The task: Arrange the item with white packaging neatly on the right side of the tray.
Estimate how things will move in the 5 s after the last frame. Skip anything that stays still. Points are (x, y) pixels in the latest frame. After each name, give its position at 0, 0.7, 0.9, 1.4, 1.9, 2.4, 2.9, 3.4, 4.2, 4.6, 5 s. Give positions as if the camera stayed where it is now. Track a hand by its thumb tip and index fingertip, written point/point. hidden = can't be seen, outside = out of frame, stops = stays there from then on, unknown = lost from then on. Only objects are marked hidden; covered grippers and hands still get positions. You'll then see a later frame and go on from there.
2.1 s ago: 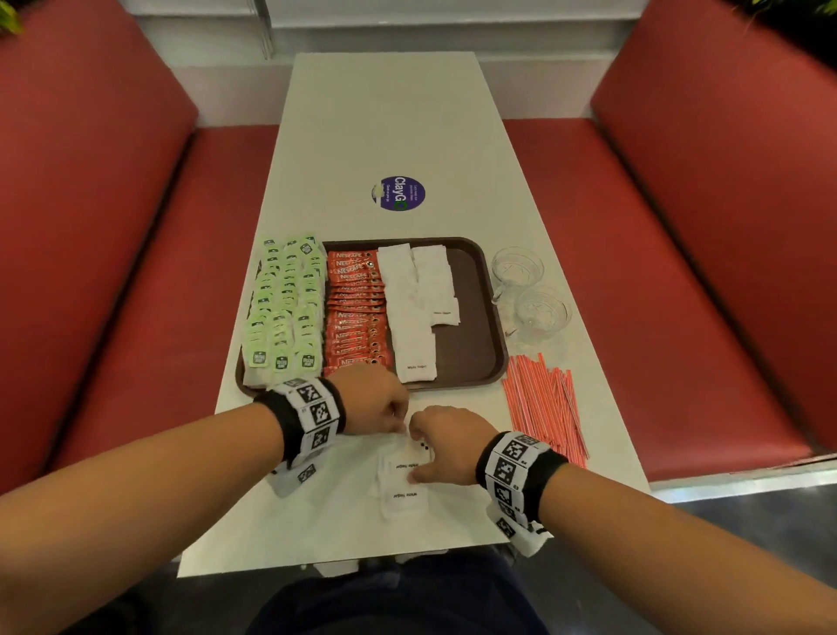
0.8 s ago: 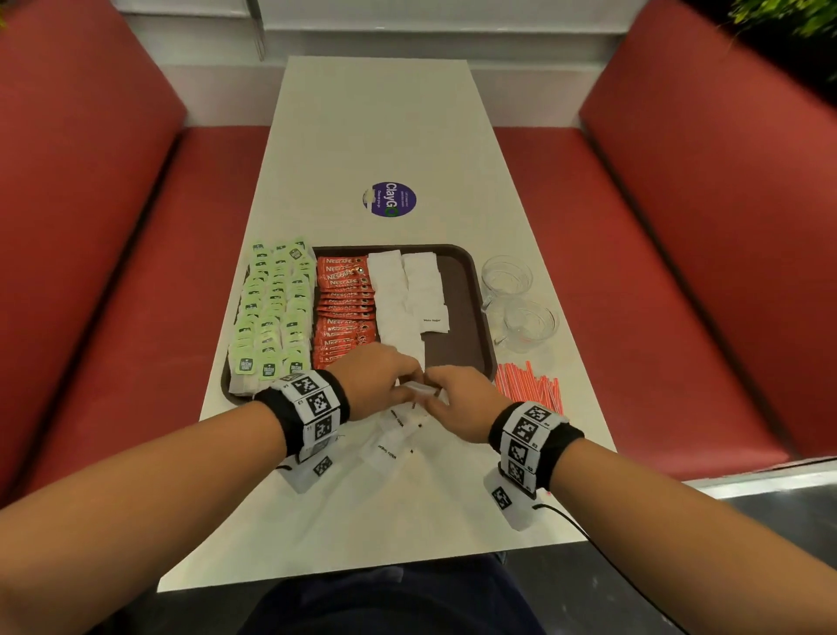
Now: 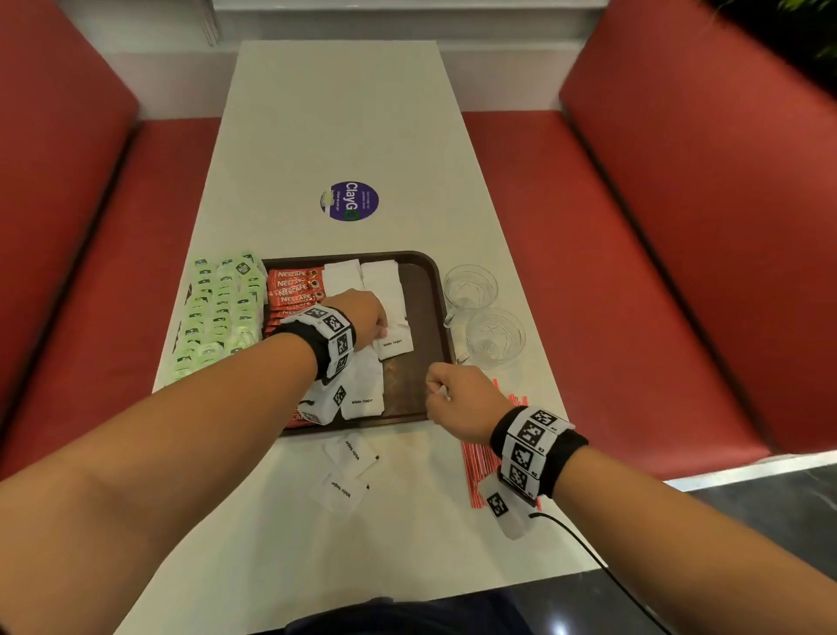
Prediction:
white sugar packet: (429, 392) (413, 384) (412, 381) (399, 352) (401, 355) (400, 351) (400, 351) (400, 351) (400, 351) (400, 351) hidden
white sugar packet: (341, 491) (341, 491) (341, 491) (341, 491) (341, 491) (341, 491) (340, 507) (328, 508) (364, 416) (393, 394) (398, 370)
white sugar packet: (352, 453) (352, 453) (352, 453) (352, 453) (352, 453) (355, 451) (357, 467) (363, 475) (391, 425) (419, 397) (420, 381)
left hand: (387, 329)/(382, 328) (396, 357)/(395, 350) (404, 385)/(399, 370) (393, 341)/(390, 335) (394, 341)/(383, 330) (337, 474)/(330, 464) (336, 508)/(332, 494) (319, 515)/(334, 492) (369, 419)/(357, 414) (394, 393)/(393, 383) (393, 362)/(389, 356)
right hand: (435, 397)/(440, 401) (409, 379)/(422, 384) (412, 360)/(422, 365) (412, 407)/(417, 399) (378, 438)/(394, 437) (350, 456)/(379, 449) (363, 475)/(384, 462) (375, 492)/(368, 461) (374, 447)/(376, 416) (410, 397)/(407, 395) (428, 393)/(420, 355)

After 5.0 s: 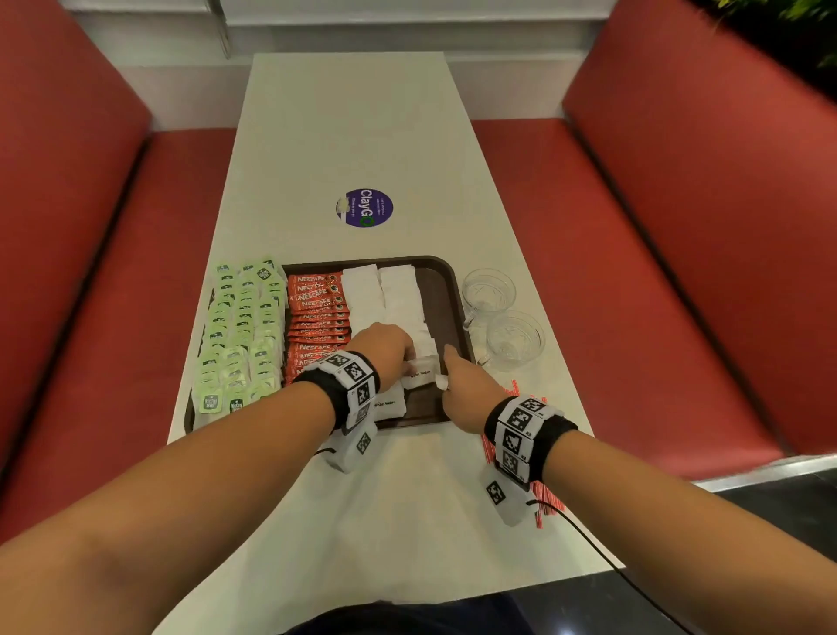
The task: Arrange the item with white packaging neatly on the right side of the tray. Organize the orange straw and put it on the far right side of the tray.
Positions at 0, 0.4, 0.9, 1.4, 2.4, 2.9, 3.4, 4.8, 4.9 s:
white sugar packet: (442, 382) (436, 376) (430, 367) (418, 383) hidden hidden hidden (425, 387) (425, 387)
bundle of orange straws: (513, 393) (513, 393) (513, 393) (513, 393) (513, 393) (557, 456) (562, 452) (545, 442) (540, 437)
left hand: (414, 364)/(410, 359) (411, 362)/(399, 354) (423, 379)/(421, 365) (411, 373)/(401, 370) (516, 423)/(539, 413) (517, 450)/(541, 425) (523, 449)/(525, 422) (511, 437)/(498, 428) (511, 437)/(495, 423)
right hand: (450, 394)/(440, 358) (439, 389)/(439, 354) (428, 365)/(432, 376) (457, 379)/(450, 377) (551, 441)/(587, 449) (526, 468)/(556, 451) (544, 456)/(566, 456) (534, 443)/(528, 434) (527, 435)/(524, 429)

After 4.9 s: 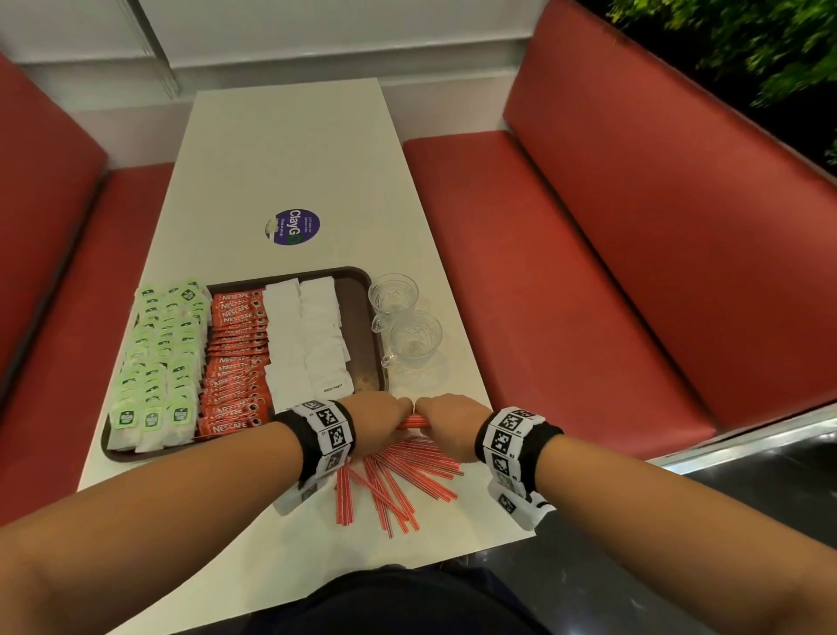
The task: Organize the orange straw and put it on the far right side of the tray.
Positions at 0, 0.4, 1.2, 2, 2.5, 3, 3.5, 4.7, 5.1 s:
bundle of orange straws: (413, 422) (395, 379) (374, 374) (344, 356) (355, 350) (347, 382) (331, 372) (352, 321) (351, 317)
left hand: (411, 428)/(400, 416) (387, 386)/(374, 381) (378, 383)/(359, 350) (354, 370)/(331, 343) (340, 313)/(328, 348) (351, 391)/(332, 389) (329, 386)/(308, 385) (364, 330)/(336, 318) (359, 352)/(338, 333)
right hand: (425, 425)/(425, 420) (394, 346)/(410, 373) (360, 348)/(379, 378) (347, 343)/(345, 353) (349, 314)/(348, 337) (336, 352)/(360, 370) (357, 362)/(377, 398) (366, 395)/(382, 406) (366, 394)/(384, 404)

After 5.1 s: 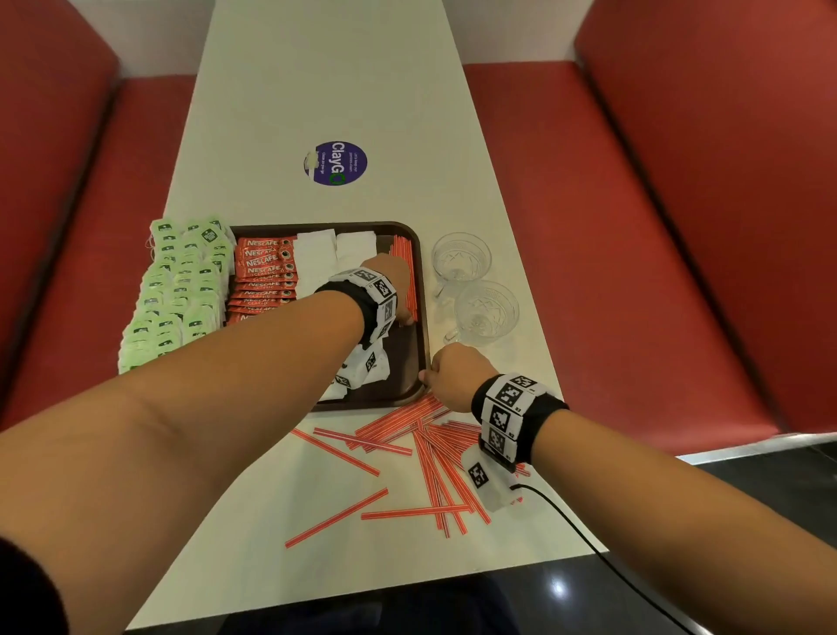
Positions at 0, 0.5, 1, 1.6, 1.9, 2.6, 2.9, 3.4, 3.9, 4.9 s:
bundle of orange straws: (432, 450) (432, 450) (411, 439) (416, 431) (422, 437) (411, 439) (418, 438) (418, 443) (409, 449) (457, 446)
left hand: (415, 322)/(391, 297) (386, 401)/(381, 390) (343, 525)/(351, 428) (384, 449)/(371, 422) (389, 444)/(390, 425) (340, 479)/(353, 423) (361, 449)/(368, 431) (386, 454)/(382, 431) (360, 452)/(366, 436) (447, 462)/(442, 424)
right hand: (421, 372)/(444, 387) (424, 421)/(454, 394) (421, 522)/(463, 420) (458, 463)/(456, 443) (461, 451)/(453, 449) (463, 469)/(460, 404) (475, 435)/(467, 416) (451, 434)/(445, 427) (435, 491)/(431, 423) (467, 476)/(466, 427)

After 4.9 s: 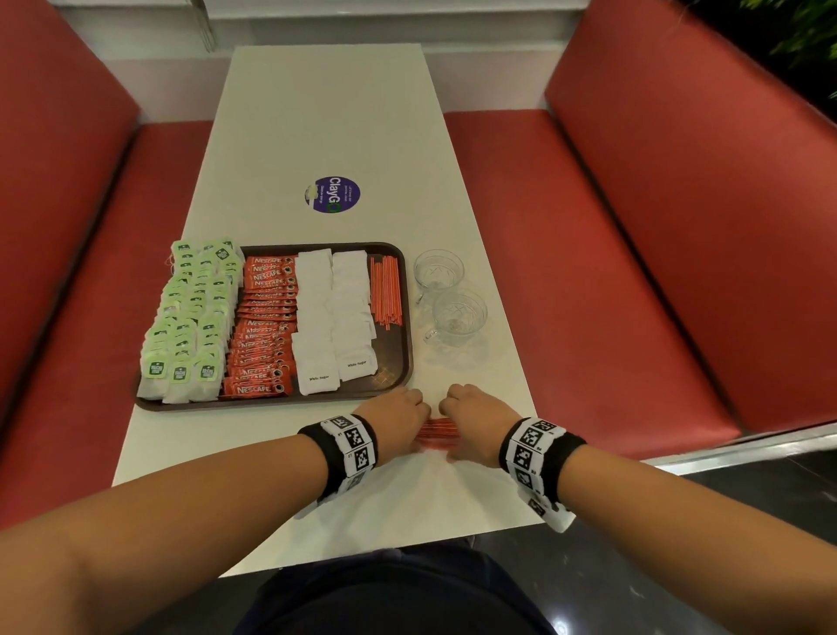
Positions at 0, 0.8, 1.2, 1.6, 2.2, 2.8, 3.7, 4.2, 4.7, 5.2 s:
bundle of orange straws: (437, 433) (423, 426) (426, 395) (423, 379) (418, 366) (387, 354) (384, 357) (363, 338) (367, 332) (374, 330)
left hand: (427, 444)/(423, 413) (412, 419)/(410, 416) (396, 402)/(393, 401) (416, 385)/(402, 377) (428, 378)/(410, 347) (393, 373)/(378, 348) (397, 384)/(373, 347) (366, 342)/(359, 320) (382, 340)/(361, 323) (379, 319)/(363, 324)
right hand: (444, 455)/(444, 415) (445, 430)/(436, 422) (425, 404)/(443, 396) (427, 337)/(426, 361) (414, 331)/(420, 361) (407, 333)/(429, 359) (381, 342)/(396, 364) (390, 323)/(402, 350) (379, 313)/(385, 327) (381, 303)/(388, 326)

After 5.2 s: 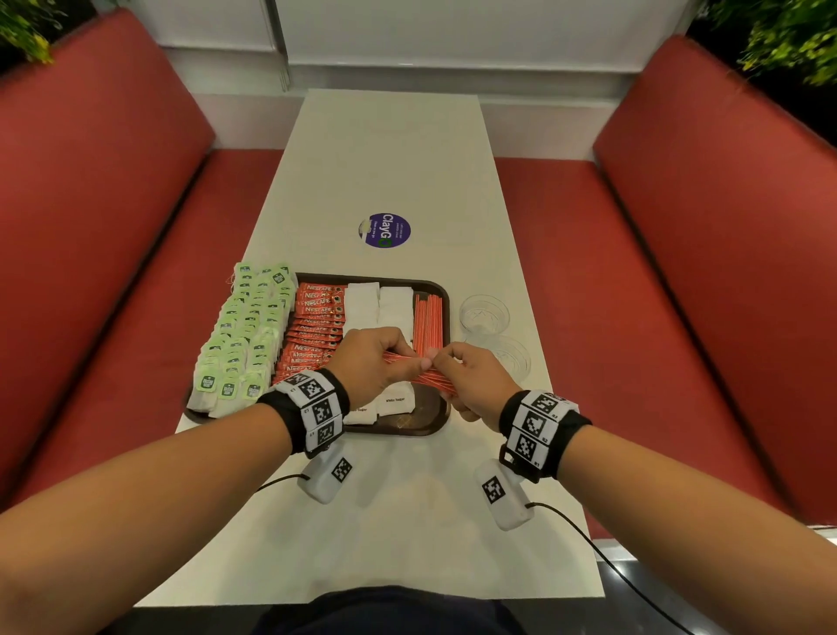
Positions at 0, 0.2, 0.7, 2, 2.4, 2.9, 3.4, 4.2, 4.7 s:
bundle of orange straws: (418, 371) (422, 374) (413, 365) (429, 401) (432, 390) stops
left hand: (428, 362)/(411, 365) (427, 367)/(410, 367) (426, 363)/(413, 357) (441, 392)/(421, 373) (438, 397)/(421, 367) (426, 393)/(419, 375) (250, 267)/(257, 262) (278, 261)/(283, 261) (289, 273)/(296, 272)
right hand: (431, 346)/(434, 368) (426, 345)/(433, 387) (423, 346)/(439, 380) (444, 407)/(453, 403) (444, 409)/(452, 405) (446, 408)/(452, 403) (445, 405)/(447, 396) stops

